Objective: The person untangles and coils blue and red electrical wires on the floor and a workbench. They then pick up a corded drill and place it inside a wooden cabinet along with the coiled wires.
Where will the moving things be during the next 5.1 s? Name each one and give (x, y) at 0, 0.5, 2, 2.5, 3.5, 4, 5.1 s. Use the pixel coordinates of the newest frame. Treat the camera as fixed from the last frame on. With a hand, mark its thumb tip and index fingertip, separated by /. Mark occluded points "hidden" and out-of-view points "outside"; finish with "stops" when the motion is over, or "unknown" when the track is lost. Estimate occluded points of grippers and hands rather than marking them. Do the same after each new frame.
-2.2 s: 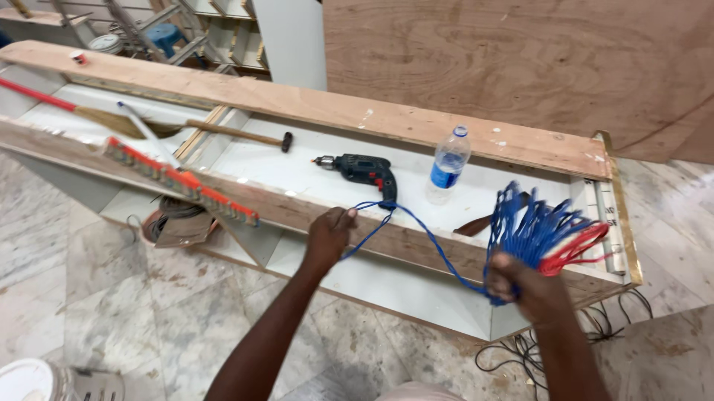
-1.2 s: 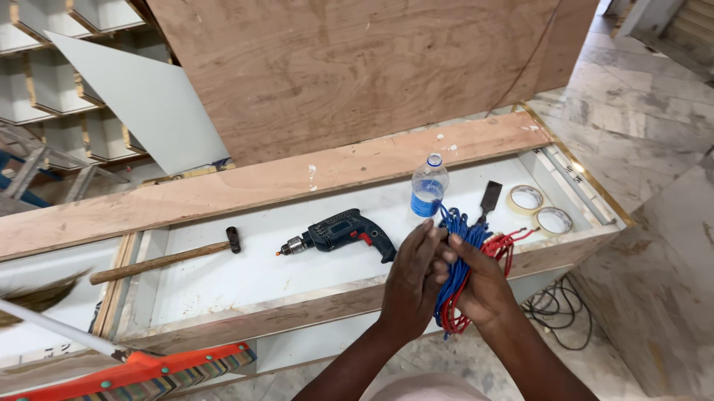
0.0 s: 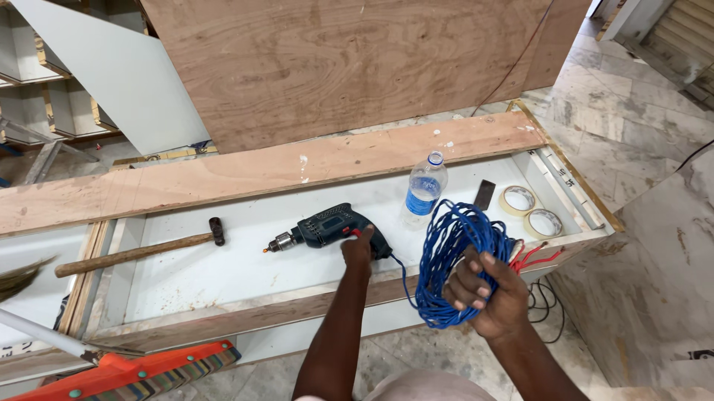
dark teal corded drill: (331, 226) (320, 216) outside outside outside outside outside
coil of blue and red wires: (466, 262) (473, 278) (535, 338) outside outside outside outside
left hand: (372, 226)/(365, 238) (359, 200)/(356, 209) outside/(521, 366) outside outside outside outside
right hand: (489, 255)/(481, 270) (484, 272)/(475, 287) (537, 377)/(514, 365) outside outside outside outside

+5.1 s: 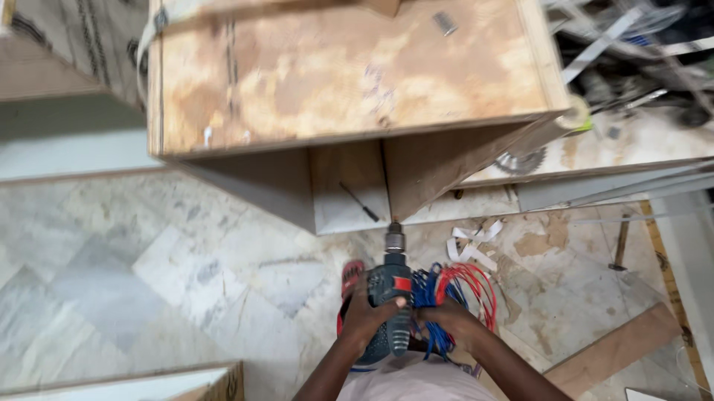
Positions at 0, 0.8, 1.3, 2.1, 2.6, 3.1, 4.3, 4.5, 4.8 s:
dark teal corded drill: (389, 299) (352, 251) (342, 186) (336, 167) (336, 166) (345, 163) (384, 166) (378, 165) (371, 164)
coil of blue and red wires: (448, 299) (374, 228) (364, 190) (375, 165) (369, 155) (371, 154) (362, 168) stops
left hand: (403, 301)/(383, 275) (357, 248)/(341, 237) (354, 190)/(332, 178) (348, 170)/(329, 161) (348, 168)/(329, 161) (357, 160)/(339, 156) (365, 195)/(371, 189) (372, 194)/(375, 191) (369, 195)/(370, 194)
right hand: (417, 316)/(415, 315) (361, 245)/(365, 227) (360, 182)/(360, 169) (380, 176)/(377, 176) (379, 172)/(380, 179) (365, 186)/(362, 180) (378, 181)/(386, 171) (374, 182)/(385, 166) (369, 181)/(376, 162)

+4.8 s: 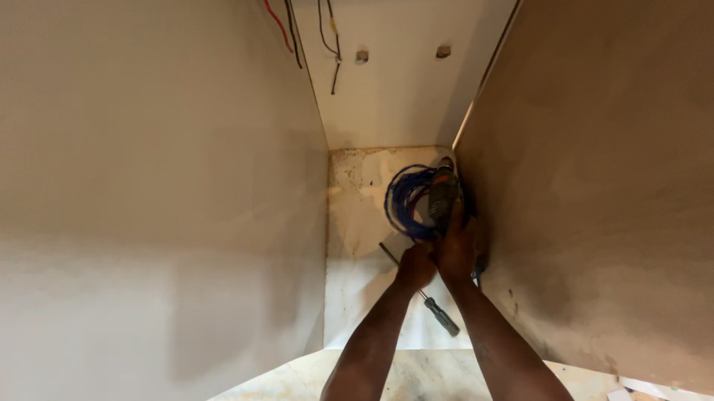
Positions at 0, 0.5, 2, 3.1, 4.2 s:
left hand: (436, 256)/(437, 253) (382, 280)/(374, 273) outside unknown
right hand: (440, 235)/(457, 201) (427, 297)/(435, 287) outside outside outside

